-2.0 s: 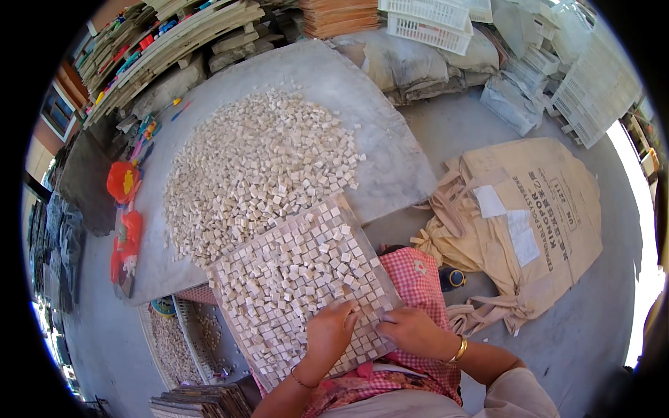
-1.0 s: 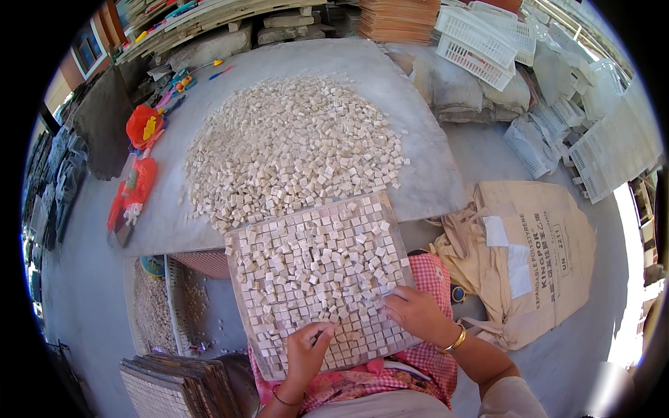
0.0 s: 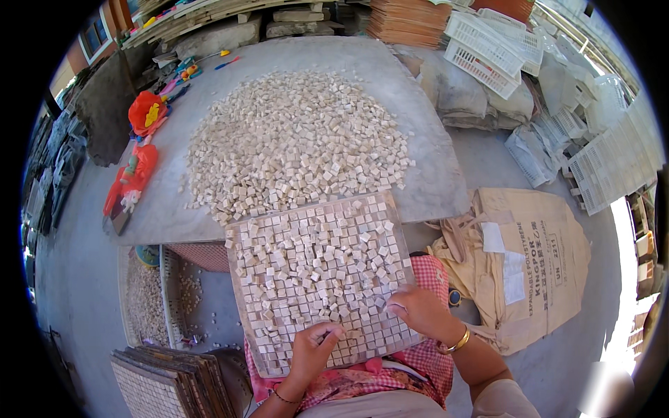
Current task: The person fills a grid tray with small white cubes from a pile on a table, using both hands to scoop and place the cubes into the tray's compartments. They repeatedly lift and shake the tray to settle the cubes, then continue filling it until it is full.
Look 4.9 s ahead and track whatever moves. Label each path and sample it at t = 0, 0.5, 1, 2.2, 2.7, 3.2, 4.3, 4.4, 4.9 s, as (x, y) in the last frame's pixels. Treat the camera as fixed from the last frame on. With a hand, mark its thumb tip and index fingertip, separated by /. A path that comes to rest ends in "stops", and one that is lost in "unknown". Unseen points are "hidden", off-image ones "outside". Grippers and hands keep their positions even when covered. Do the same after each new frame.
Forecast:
square grid tray of white cubes: (322, 280) (324, 280) (326, 278) (339, 276) (329, 275) stops
left hand: (339, 331)/(342, 332) (337, 331)/(340, 332) (338, 332)/(342, 333) (375, 307)/(373, 300) (380, 314)/(379, 307) (384, 308)/(383, 305) outside outside outside
right hand: (391, 309)/(393, 308) (394, 306)/(394, 300) (395, 310)/(393, 304) (414, 307)/(412, 304) (396, 294)/(397, 286) (405, 310)/(406, 300) (415, 269)/(416, 257) (414, 269)/(415, 258) (417, 304)/(417, 292)

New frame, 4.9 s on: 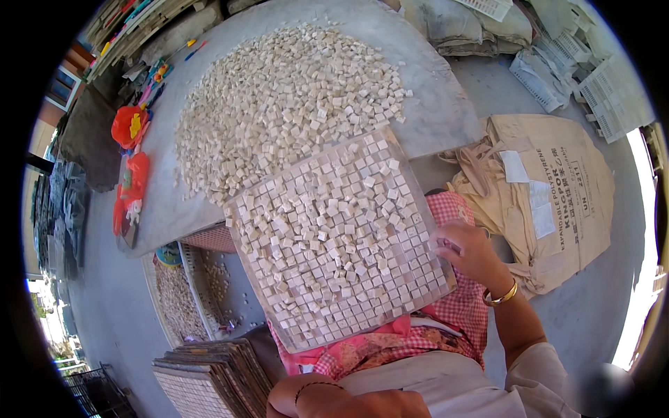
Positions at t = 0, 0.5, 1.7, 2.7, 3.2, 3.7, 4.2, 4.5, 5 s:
small white cube: hidden hidden hidden hidden hidden (410, 294) (435, 289) (426, 297) (424, 298)
left hand: outside outside (286, 394)/(291, 390) (303, 320)/(306, 322) (304, 317)/(309, 318) (313, 310)/(324, 313) (339, 311)/(347, 315) (346, 313)/(354, 317) (348, 314)/(355, 318)
right hand: (439, 251)/(437, 237) (435, 251)/(434, 242) (407, 222)/(405, 207) (440, 268)/(441, 263) (425, 259)/(432, 251) (414, 308)/(414, 297) (440, 289)/(427, 288) (431, 302)/(429, 293) (424, 306)/(425, 296)

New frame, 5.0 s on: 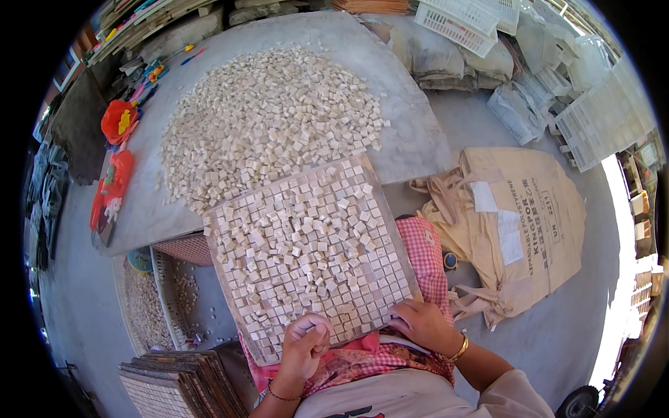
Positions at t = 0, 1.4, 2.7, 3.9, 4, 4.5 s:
left hand: (321, 324)/(328, 329) (327, 323)/(332, 329) (364, 357)/(357, 358) stops
right hand: (393, 323)/(395, 313) (382, 330)/(377, 319) (373, 337)/(368, 327) (374, 334)/(374, 328) (367, 337)/(364, 330) (393, 325)/(392, 315)

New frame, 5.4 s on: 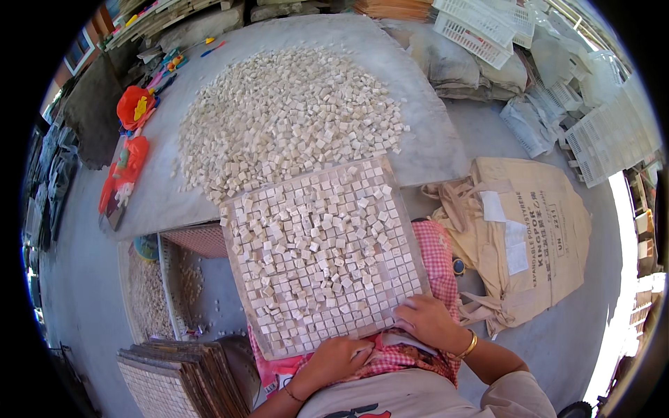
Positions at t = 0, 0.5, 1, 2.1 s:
left hand: (368, 353)/(369, 351) (367, 353)/(371, 348) (369, 352)/(372, 347) (355, 337)/(361, 345)
right hand: (400, 323)/(403, 318) (389, 327)/(389, 322) (388, 328)/(385, 322) (395, 319)/(395, 312)

